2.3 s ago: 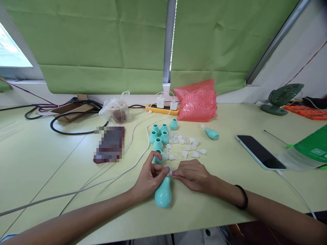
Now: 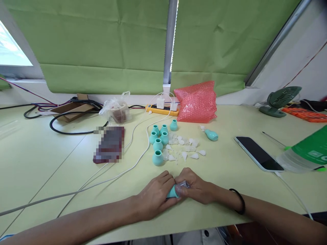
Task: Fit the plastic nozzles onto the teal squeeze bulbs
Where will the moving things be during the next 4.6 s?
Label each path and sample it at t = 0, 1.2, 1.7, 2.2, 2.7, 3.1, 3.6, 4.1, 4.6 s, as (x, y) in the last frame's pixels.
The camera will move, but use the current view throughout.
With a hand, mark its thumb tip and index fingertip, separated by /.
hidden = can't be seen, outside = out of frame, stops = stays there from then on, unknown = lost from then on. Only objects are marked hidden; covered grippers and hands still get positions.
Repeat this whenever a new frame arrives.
teal squeeze bulb: (171, 193) (169, 187) (187, 123) (183, 129) stops
teal squeeze bulb: (212, 135) (212, 135) (211, 136) (211, 136) (194, 175) (183, 179) (182, 176) (165, 185) (161, 187)
white pointed nozzle tip: (202, 127) (202, 127) (196, 136) (188, 146) (177, 160) (161, 175) (162, 159) (169, 157) (168, 157)
clear plastic nozzle base: (204, 130) (204, 130) (199, 139) (192, 151) (183, 166) (169, 176) (169, 165) (168, 167) (166, 167)
left hand: (181, 198)/(176, 198) (176, 193)/(170, 176) (172, 190)/(177, 181) (173, 194)/(177, 188) (174, 189)/(177, 176) (174, 179)/(173, 177) (170, 167)/(173, 166) (169, 168)/(171, 167) (168, 167)/(167, 169)
right hand: (176, 190)/(187, 195) (174, 202)/(167, 183) (187, 123)/(190, 124) (200, 126)/(205, 120) (189, 169)/(196, 160) (175, 180)/(175, 178) (176, 178)/(171, 183) (174, 174)/(173, 166) (175, 172)/(173, 172)

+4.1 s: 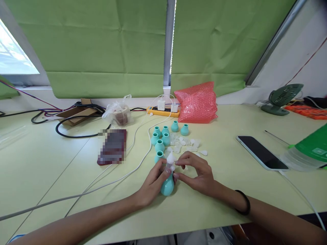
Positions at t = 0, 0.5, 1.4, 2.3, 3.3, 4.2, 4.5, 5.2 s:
teal squeeze bulb: (168, 184) (164, 187) (163, 190) (163, 190) (162, 189) (163, 187) (162, 187) (167, 187)
white pointed nozzle tip: (171, 157) (170, 157) (171, 159) (172, 160) (172, 159) (169, 157) (172, 159) (187, 156)
clear plastic nozzle base: (170, 167) (168, 167) (168, 168) (169, 168) (169, 167) (168, 165) (169, 167) (179, 180)
left hand: (172, 168)/(174, 167) (171, 167)/(170, 169) (173, 171)/(170, 173) (173, 170)/(170, 173) (173, 169)/(170, 172) (171, 166)/(167, 169) (174, 171)/(170, 173) (178, 186)/(177, 177)
right hand: (176, 174)/(175, 166) (177, 172)/(175, 172) (176, 175)/(174, 176) (176, 180)/(175, 174) (177, 176)/(173, 173) (185, 161)/(184, 161) (183, 152)/(182, 153) (186, 148)/(192, 166)

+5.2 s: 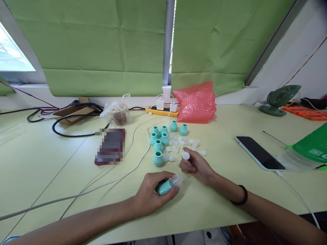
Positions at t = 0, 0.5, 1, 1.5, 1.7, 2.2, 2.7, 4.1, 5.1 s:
teal squeeze bulb: (165, 188) (162, 178) (166, 183) (170, 190) (170, 190) (175, 208) (173, 185) (194, 126) (192, 130)
clear plastic nozzle base: (177, 180) (174, 172) (178, 177) (179, 185) (180, 185) (193, 163) (180, 144) hidden hidden
left hand: (176, 187)/(175, 178) (175, 178)/(168, 180) (179, 186)/(171, 185) (181, 195)/(178, 190) (181, 197)/(179, 192) (183, 215)/(182, 201) (179, 193)/(179, 180) (170, 180)/(176, 169) (175, 199)/(185, 187)
right hand: (184, 148)/(190, 166) (182, 147)/(185, 146) (171, 179)/(183, 185) (172, 176)/(186, 188) (172, 176)/(186, 189) (182, 156)/(193, 170) (179, 148)/(178, 141) (193, 126)/(196, 123) (171, 164)/(164, 151)

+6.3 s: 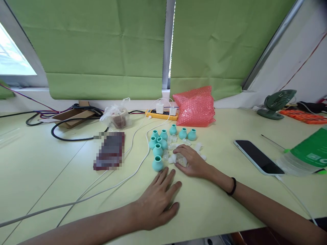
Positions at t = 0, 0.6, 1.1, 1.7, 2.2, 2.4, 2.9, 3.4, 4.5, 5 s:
clear plastic nozzle base: (181, 161) (181, 160) (176, 175) stops
left hand: (177, 207)/(183, 185) (176, 207)/(183, 186) (175, 205)/(184, 179) (176, 206)/(182, 180) (176, 206)/(181, 178) (176, 205)/(181, 178) (173, 199)/(181, 182) (174, 200)/(182, 180) (173, 199)/(181, 179) (174, 200)/(181, 177)
right hand: (177, 164)/(172, 154) (180, 156)/(174, 154) (175, 164)/(173, 161) (183, 157)/(181, 157) (178, 164)/(176, 164) (178, 169)/(174, 168) (176, 170)/(174, 172) (176, 170)/(175, 172) (181, 173)/(177, 172) (181, 176)/(175, 174)

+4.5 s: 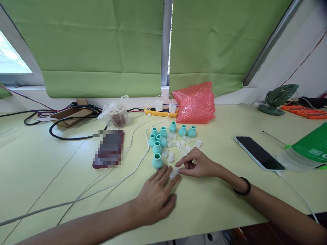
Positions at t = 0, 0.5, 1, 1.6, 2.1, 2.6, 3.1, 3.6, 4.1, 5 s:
left hand: (173, 197)/(181, 176) (173, 197)/(181, 175) (174, 198)/(181, 176) (174, 196)/(181, 176) (174, 196)/(181, 176) (174, 197)/(181, 177) (174, 197)/(181, 176) (173, 197)/(179, 175) (172, 189)/(178, 183) (170, 181)/(170, 180)
right hand: (180, 171)/(176, 169) (180, 174)/(175, 171) (179, 173)/(174, 169) (181, 172)/(176, 173) (182, 172)/(177, 174) (182, 173)/(183, 177) (183, 171)/(179, 175) (181, 173)/(181, 177) (180, 178)/(169, 169) (177, 182)/(170, 171)

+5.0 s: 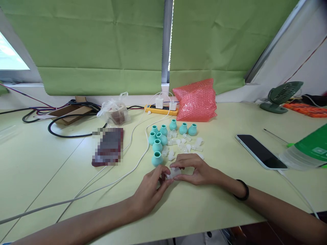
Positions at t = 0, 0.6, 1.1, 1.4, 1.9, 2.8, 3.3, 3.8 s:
teal squeeze bulb: (157, 159) (157, 159) (157, 159) (161, 167) (160, 171) (161, 175) (163, 178) (164, 179)
clear plastic nozzle base: (174, 173) (173, 173) (177, 159) (178, 160) (174, 164) (174, 170) (175, 173) (177, 173)
left hand: (170, 179)/(170, 178) (170, 179)/(170, 169) (162, 168)/(156, 149) (165, 168)/(167, 159) (167, 171)/(168, 163) (169, 177)/(170, 169) (170, 180)/(171, 171) (171, 180)/(172, 172)
right hand: (177, 180)/(170, 169) (177, 179)/(170, 169) (178, 164)/(176, 155) (178, 166)/(174, 156) (177, 169)/(172, 161) (173, 171)/(175, 177) (173, 173)/(184, 179) (173, 172)/(184, 179)

